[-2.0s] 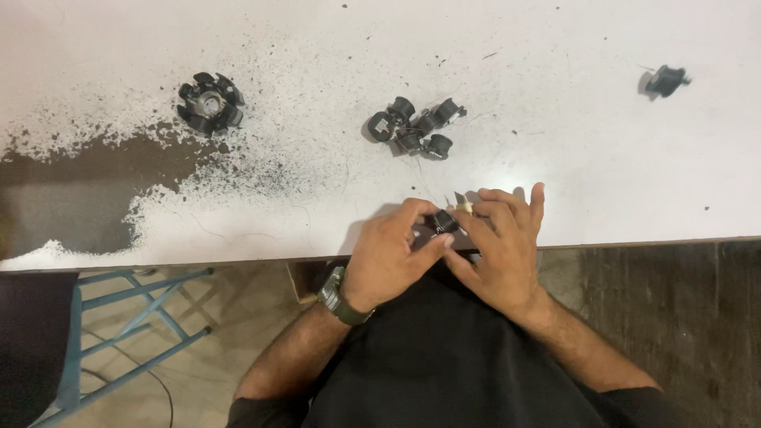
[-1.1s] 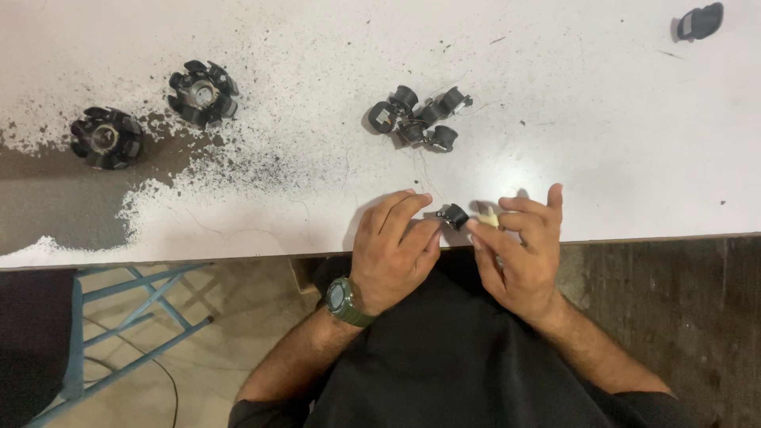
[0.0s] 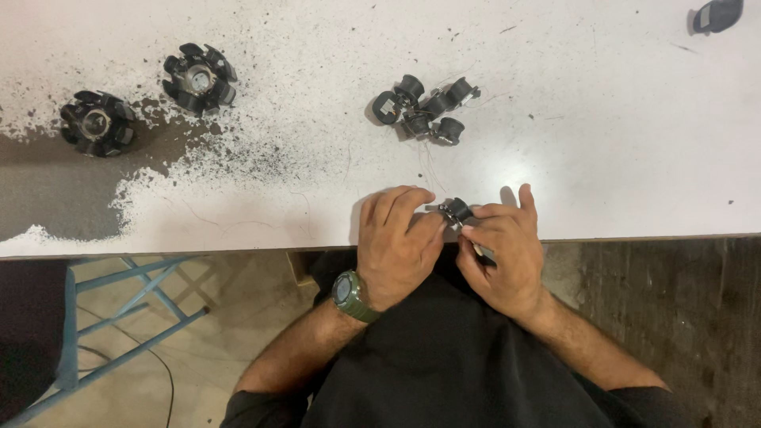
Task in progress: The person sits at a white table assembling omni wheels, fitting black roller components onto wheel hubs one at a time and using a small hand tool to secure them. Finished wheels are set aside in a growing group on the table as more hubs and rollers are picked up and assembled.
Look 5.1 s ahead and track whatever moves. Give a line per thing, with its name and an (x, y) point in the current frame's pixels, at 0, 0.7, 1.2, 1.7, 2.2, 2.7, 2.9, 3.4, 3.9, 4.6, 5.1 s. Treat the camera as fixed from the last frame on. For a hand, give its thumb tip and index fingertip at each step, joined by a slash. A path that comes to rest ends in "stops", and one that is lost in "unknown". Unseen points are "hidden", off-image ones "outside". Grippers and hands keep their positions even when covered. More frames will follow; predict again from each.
small cream-and-black snips: (474, 244) (481, 220) (476, 198) (470, 203) (472, 233) (477, 247) (477, 248) (582, 182) (488, 185) (480, 186) (472, 238)
small black roller spool: (455, 212) (456, 216) (461, 216) (461, 224) (459, 224) (456, 226) (456, 225) (568, 138) (730, 52) stops
small black roller spool: (448, 130) (448, 130) (448, 130) (448, 130) (448, 130) (448, 130) (448, 130) (448, 130) (476, 207) (461, 205) (453, 204)
left hand: (437, 227)/(437, 217) (435, 225)/(435, 205) (429, 223)/(432, 210) (441, 218)/(439, 211) (434, 229)/(430, 226) (442, 233)/(437, 228) (443, 234)/(437, 229) (435, 199)/(445, 169) (454, 218)/(472, 185) (450, 219)/(453, 208) (432, 223)/(432, 215)
right hand: (466, 238)/(469, 232) (475, 229)/(466, 225) (457, 232)/(464, 205) (454, 236)/(459, 210) (464, 246)/(460, 238) (469, 244)/(473, 236) (468, 244)/(474, 238) (568, 185)/(585, 173) (472, 222)/(483, 189) (457, 222)/(470, 194) (462, 235)/(470, 225)

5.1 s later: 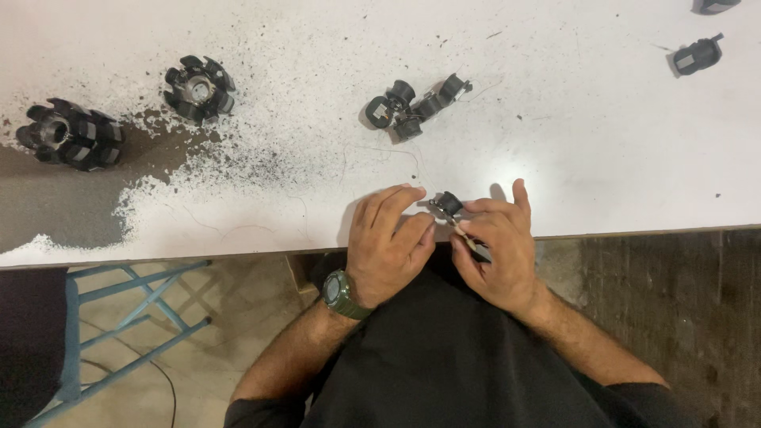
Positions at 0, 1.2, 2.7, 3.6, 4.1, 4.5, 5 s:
small cream-and-black snips: (468, 239) (469, 238) (464, 191) (468, 196) (472, 193) (474, 247) (483, 245)
small black roller spool: (447, 204) (447, 205) (449, 210) (449, 212) (449, 211) (456, 217) (461, 214)
left hand: (429, 225)/(427, 217) (432, 218)/(430, 218) (438, 221)/(439, 211) (426, 229)/(429, 216) (429, 220)/(421, 215) (444, 230)/(434, 226) (450, 234)/(443, 224)
right hand: (458, 236)/(465, 225) (460, 235)/(465, 231) (450, 227)/(457, 201) (451, 230)/(461, 206) (457, 230)/(466, 203) (463, 241)/(470, 235) (472, 230)/(474, 225)

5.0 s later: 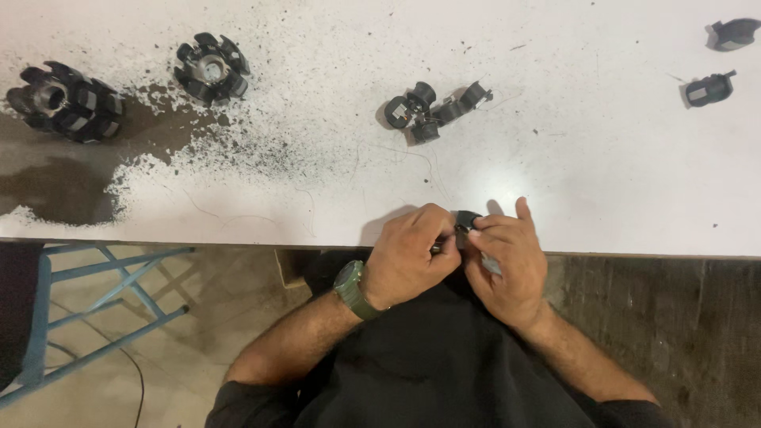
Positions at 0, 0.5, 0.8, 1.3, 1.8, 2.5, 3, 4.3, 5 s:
small cream-and-black snips: (483, 254) (512, 189) (514, 183) (486, 192) (465, 196) (494, 212) (478, 255) (470, 258) (475, 202)
small black roller spool: (466, 222) (700, 54) (717, 46) stops
small black roller spool: (424, 131) (424, 131) (414, 128) (439, 206) (456, 220) stops
left hand: (451, 240)/(446, 230) (431, 164)/(403, 113) (436, 125)/(394, 136) (423, 220)/(433, 200) (429, 239)/(444, 210) (445, 244)/(441, 224) (447, 237)/(448, 228) (437, 236)/(441, 226) (434, 216)/(437, 206)
right hand: (472, 239)/(476, 234) (520, 206)/(508, 199) (515, 201)/(502, 197) (480, 220)/(476, 204) (447, 237)/(456, 207) (467, 241)/(482, 222) (467, 247)/(473, 240) (460, 242)/(459, 239) (457, 238)/(465, 212)

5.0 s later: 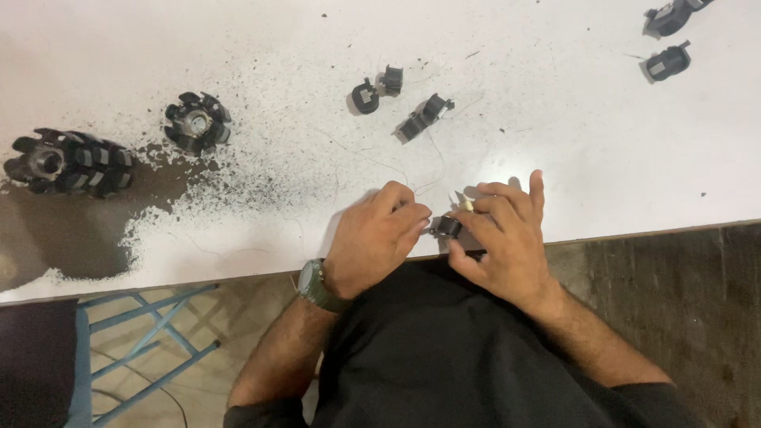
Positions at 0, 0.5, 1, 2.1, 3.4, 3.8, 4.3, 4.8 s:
small cream-and-black snips: (465, 204) (464, 207) (463, 209) (476, 261) (474, 196) (485, 201) (469, 252) (469, 255)
small black roller spool: (448, 226) (446, 226) (449, 229) (454, 233) (633, 24) stops
small black roller spool: (411, 126) (411, 126) (411, 126) (411, 126) (458, 216) (450, 221) stops
left hand: (425, 224)/(426, 214) (426, 249)/(429, 236) (437, 246)/(438, 235) (442, 247)/(433, 245) (432, 239)/(438, 212) (437, 236)/(437, 225) (435, 240)/(434, 231) (446, 238)/(446, 231)
right hand: (453, 242)/(456, 215) (446, 245)/(455, 217) (447, 245)/(458, 221) (464, 254)/(467, 248) (451, 233)/(463, 203) (461, 238)/(470, 214) (461, 249)/(466, 243) (458, 249)/(465, 243)

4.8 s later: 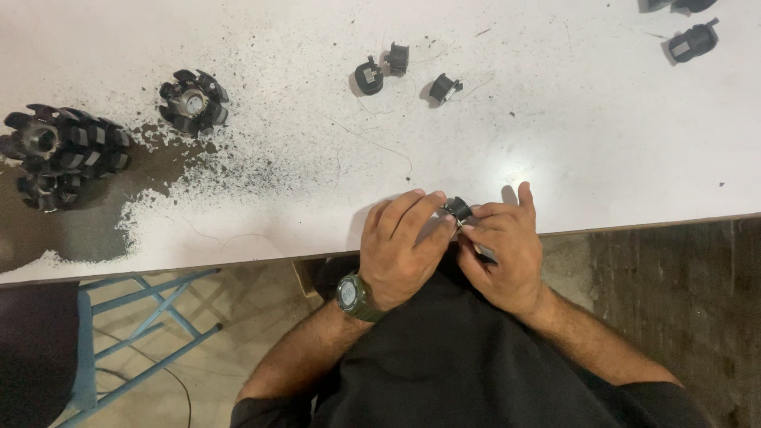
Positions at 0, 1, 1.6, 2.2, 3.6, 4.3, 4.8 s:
small cream-and-black snips: (473, 244) (487, 216) (480, 192) (476, 196) (524, 186) (496, 172) (480, 185)
small black roller spool: (457, 210) (455, 204) (456, 207) (453, 211) (500, 171) (601, 49) (601, 49)
small black roller spool: (444, 88) (444, 88) (444, 88) (444, 88) (444, 88) (452, 189) (453, 201)
left hand: (450, 226)/(450, 219) (434, 214)/(427, 201) (433, 194)/(431, 185) (438, 229)/(439, 216) (450, 207)/(453, 201) (446, 203)/(452, 173) (440, 221)/(440, 208)
right hand: (462, 238)/(469, 232) (484, 224)/(472, 221) (459, 225)/(470, 204) (453, 226)/(465, 207) (515, 188)/(533, 172) (477, 215)/(483, 184) (462, 221)/(472, 199)

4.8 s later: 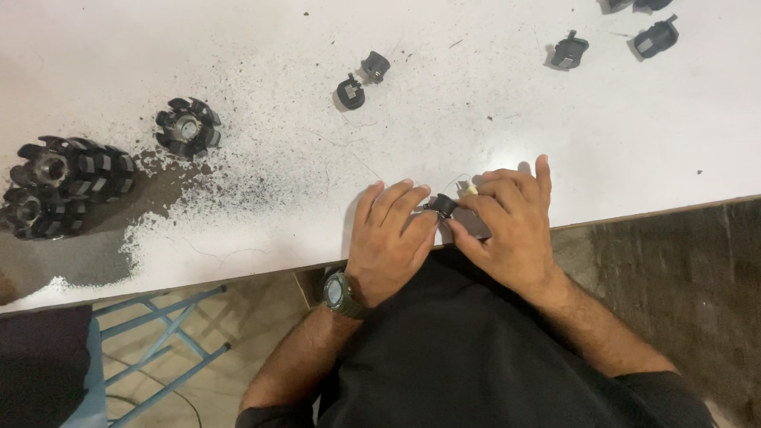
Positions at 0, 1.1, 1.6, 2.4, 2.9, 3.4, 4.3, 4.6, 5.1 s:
small cream-and-black snips: (470, 189) (472, 240) (472, 245) (478, 202) (461, 182) (462, 197) (464, 251) (469, 252) (484, 164)
small black roller spool: (442, 206) (449, 208) (448, 207) (448, 201) (439, 212) (441, 218) (451, 222) (452, 223) (573, 76)
left hand: (433, 226)/(431, 213) (439, 230)/(437, 226) (433, 224)/(430, 218) (424, 223)/(425, 185) (421, 222)/(422, 208) (416, 233)/(418, 226) (435, 233)/(427, 229) (437, 234)/(430, 231) (377, 123)/(340, 76)
right hand: (455, 225)/(462, 203) (456, 234)/(461, 228) (459, 235)/(461, 231) (471, 220)/(463, 206) (447, 231)/(452, 198) (444, 235)/(456, 213) (458, 250)/(462, 238) (457, 248)/(461, 240) (482, 167)/(482, 155)

